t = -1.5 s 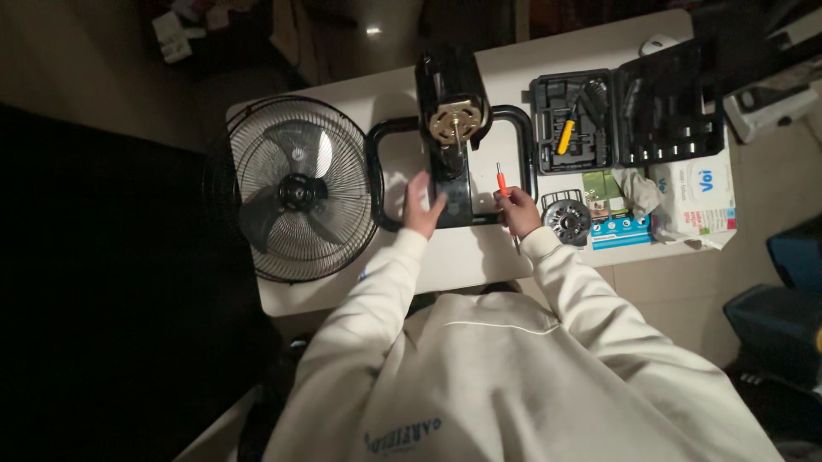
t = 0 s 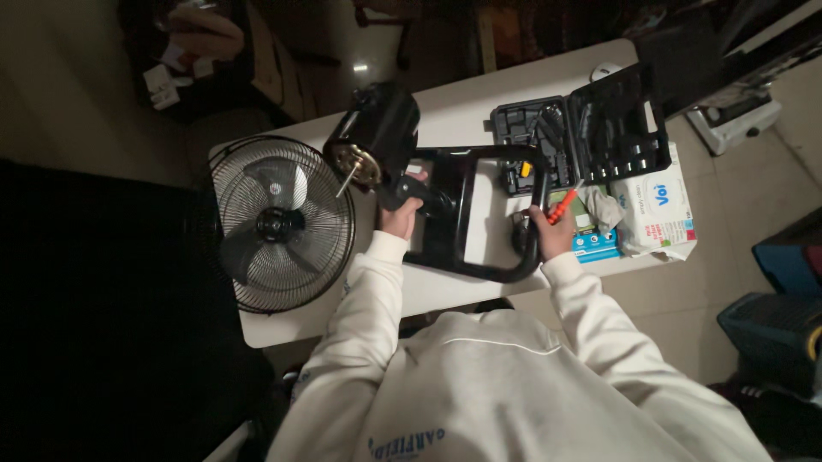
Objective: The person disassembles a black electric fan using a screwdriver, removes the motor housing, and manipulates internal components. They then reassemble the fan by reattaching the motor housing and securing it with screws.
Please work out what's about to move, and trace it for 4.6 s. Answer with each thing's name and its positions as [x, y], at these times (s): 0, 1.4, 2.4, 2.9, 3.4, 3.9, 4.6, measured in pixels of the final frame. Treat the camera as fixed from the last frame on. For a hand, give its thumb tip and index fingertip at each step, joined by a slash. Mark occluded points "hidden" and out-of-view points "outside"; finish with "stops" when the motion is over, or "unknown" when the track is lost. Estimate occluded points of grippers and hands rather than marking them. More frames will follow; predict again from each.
black fan motor and stand: [408, 193] [407, 187] [400, 213] [412, 217] [418, 213] [420, 220] [425, 219]
orange flexible screwdriver: [557, 210] [436, 188] [446, 214] [498, 251] [479, 268] stops
left hand: [420, 202]/[414, 178] [418, 205]/[396, 161] [414, 208]/[406, 186] [429, 210]/[407, 184] [433, 212]/[407, 179] [434, 221]/[407, 188] [444, 220]/[409, 187]
right hand: [533, 206]/[548, 212] [415, 211]/[419, 189] [430, 239]/[424, 217] [466, 247]/[468, 227] [449, 264]/[451, 249] [449, 270]/[449, 262] [448, 252]/[448, 238]

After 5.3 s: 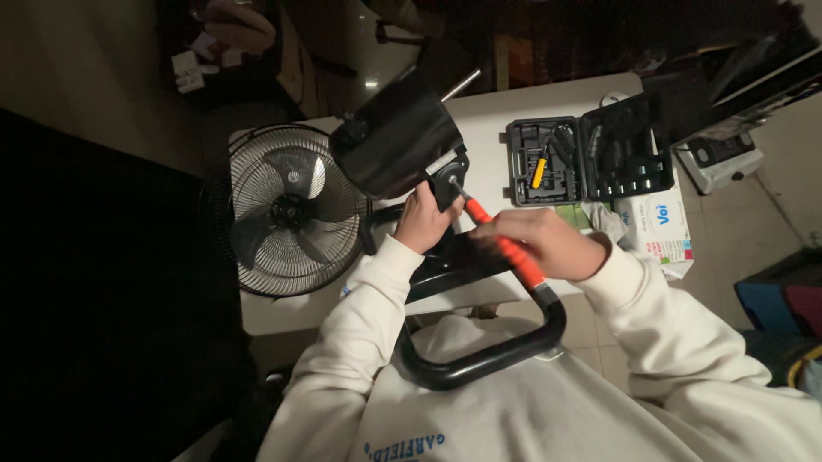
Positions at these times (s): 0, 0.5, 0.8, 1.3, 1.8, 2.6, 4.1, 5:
black fan motor and stand: [446, 199] [442, 198] [442, 199] [427, 196] [438, 194] [441, 184] [466, 183] [468, 184]
orange flexible screwdriver: [506, 244] [502, 231] [484, 209] [533, 191] [547, 157] [548, 164] stops
yellow-handled screwdriver: [539, 171] [539, 171] [539, 171] [539, 171] [539, 171] [539, 144] [495, 186] [492, 181]
left hand: [461, 200]/[435, 172] [456, 199]/[423, 165] [458, 200]/[430, 183] [448, 194]/[421, 173] [457, 198]/[433, 171] [461, 188]/[435, 160] [486, 190]/[455, 172] [487, 187]/[458, 160]
right hand: [504, 246]/[469, 231] [497, 204]/[489, 201] [487, 211]/[481, 195] [529, 199]/[529, 195] [541, 165]/[540, 157] [538, 149]/[541, 145] [494, 203]/[499, 181] [517, 214]/[499, 182]

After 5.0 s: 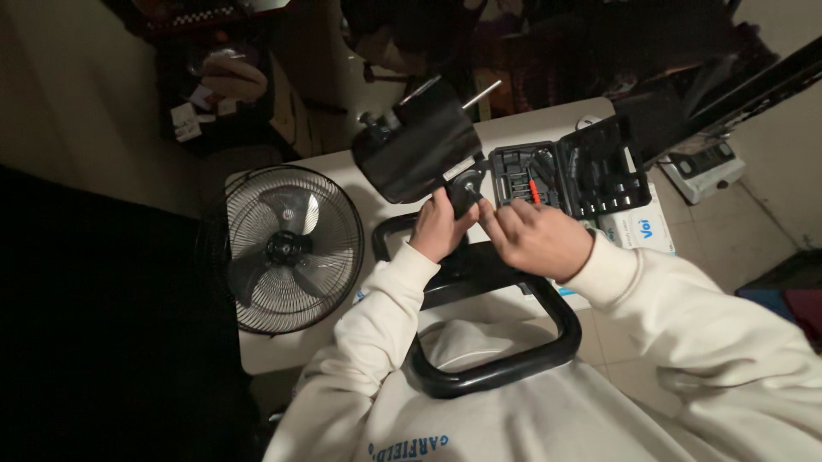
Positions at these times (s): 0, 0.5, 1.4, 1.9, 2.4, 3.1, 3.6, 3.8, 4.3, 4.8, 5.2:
black fan motor and stand: [460, 205] [460, 205] [457, 206] [457, 203] [457, 206] [460, 209] [460, 208] [455, 207] [439, 208] [435, 203] [418, 223]
yellow-handled screwdriver: [480, 199] [492, 199] [489, 196] [497, 196] [492, 198] [513, 191] [520, 192] [559, 207] [630, 265] [612, 219] [579, 196]
left hand: [478, 207]/[449, 183] [477, 202]/[444, 173] [475, 206]/[445, 191] [471, 203]/[442, 189] [474, 204]/[445, 192] [449, 213]/[449, 195] [439, 203]/[445, 177] [433, 204]/[432, 180] [427, 196]/[422, 177] [393, 194]/[410, 184] [381, 197]/[419, 193]
right hand: [506, 227]/[487, 199] [497, 214]/[503, 191] [499, 205]/[506, 192] [493, 191]/[492, 198] [511, 219]/[489, 192] [506, 197]/[505, 189] [510, 198]/[507, 192] [539, 214]/[541, 208] [612, 263]/[584, 242] [605, 208]/[580, 225] [572, 193]/[556, 203]

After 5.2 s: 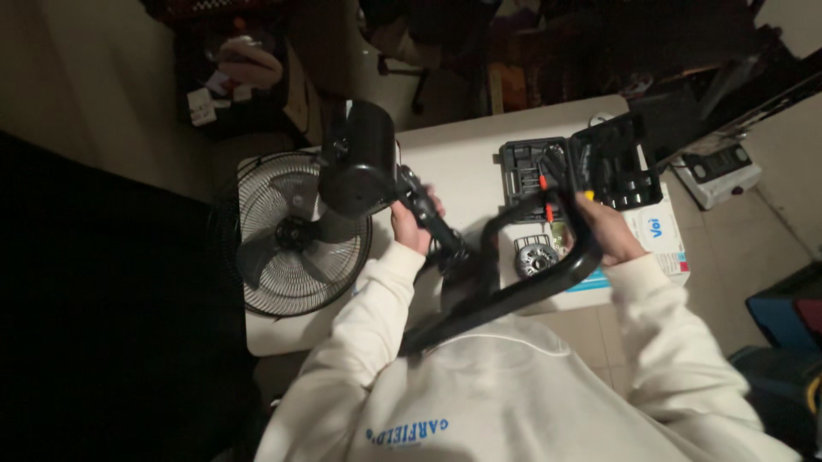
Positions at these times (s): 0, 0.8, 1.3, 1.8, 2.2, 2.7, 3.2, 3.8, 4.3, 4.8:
black fan motor and stand: [424, 214] [447, 239] [449, 236] [447, 234] [445, 234] [448, 235] [447, 232] stops
yellow-handled screwdriver: [588, 196] [483, 232] [481, 234] [467, 234] [470, 231] [472, 233] [474, 233] [473, 230] [476, 238] [466, 227]
left hand: [389, 186]/[427, 185] [424, 199]/[449, 203] [426, 199]/[451, 199] [425, 192]/[438, 193] [418, 188]/[442, 195] [424, 189]/[454, 199] [423, 193]/[451, 196] [422, 189]/[447, 193] [415, 189]/[441, 190] [415, 185]/[440, 188]
right hand: [581, 193]/[565, 202] [491, 242]/[489, 226] [491, 249]/[486, 229] [477, 250]/[479, 229] [496, 244]/[479, 226] [473, 247]/[478, 228] [492, 249]/[486, 234] [484, 245]/[484, 231] [477, 257]/[470, 242] [482, 247]/[468, 235]

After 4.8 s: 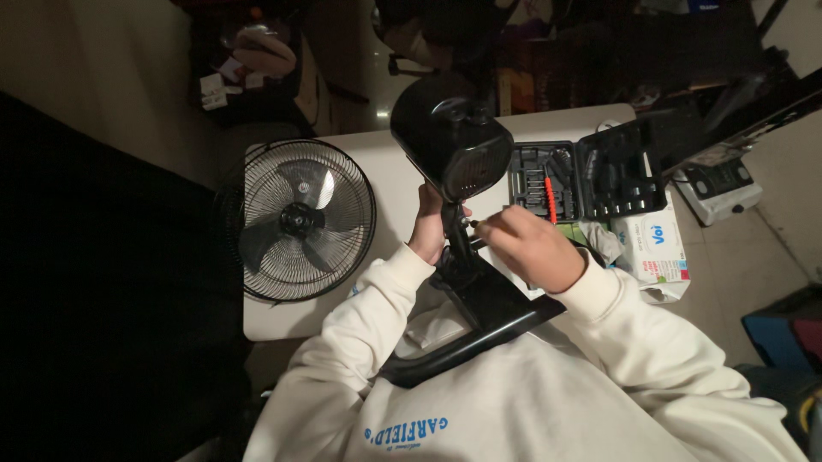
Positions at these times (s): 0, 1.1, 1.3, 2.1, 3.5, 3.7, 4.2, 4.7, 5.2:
yellow-handled screwdriver: [479, 226] [509, 239] [509, 233] [508, 239] [531, 238] [532, 243] [489, 243] [478, 244] [486, 232]
right hand: [494, 246]/[481, 233] [483, 245]/[475, 236] [478, 228]/[479, 220] [469, 232]/[473, 222] [492, 223]/[484, 213] [498, 230]/[486, 225] [472, 238]/[483, 228] [474, 250]/[471, 221] [473, 244]/[480, 225]

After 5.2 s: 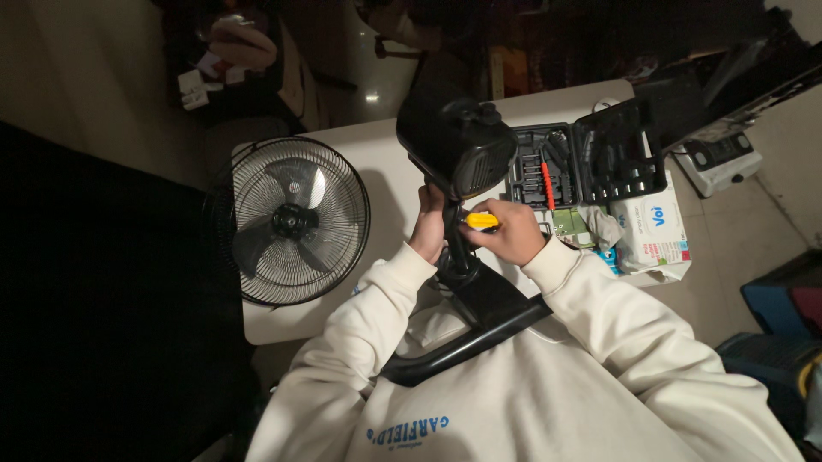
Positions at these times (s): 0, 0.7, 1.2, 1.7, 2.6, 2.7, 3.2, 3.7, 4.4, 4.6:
black fan motor and stand: [452, 226] [462, 217] [468, 219] [471, 213] [469, 219] [468, 223] [461, 235] [464, 237] [434, 237] [425, 234]
yellow-handled screwdriver: [482, 221] [480, 225] [474, 232] [474, 222] [516, 215] [562, 193] [586, 230] [572, 227] [492, 218] [487, 213]
left hand: [432, 184]/[444, 184] [446, 182]/[457, 183] [451, 182]/[461, 183] [452, 183]/[463, 181] [451, 183]/[465, 188] [451, 185]/[464, 189] [448, 195]/[468, 207] [469, 211]/[453, 196] [432, 218]/[430, 205] [421, 216]/[424, 207]
right hand: [469, 233]/[476, 214] [479, 232]/[486, 218] [483, 239]/[485, 216] [485, 233]/[486, 216] [512, 218]/[516, 201] [551, 200]/[565, 193] [579, 236]/[591, 234] [563, 232]/[573, 228] [498, 231]/[501, 224] [486, 226]/[492, 222]

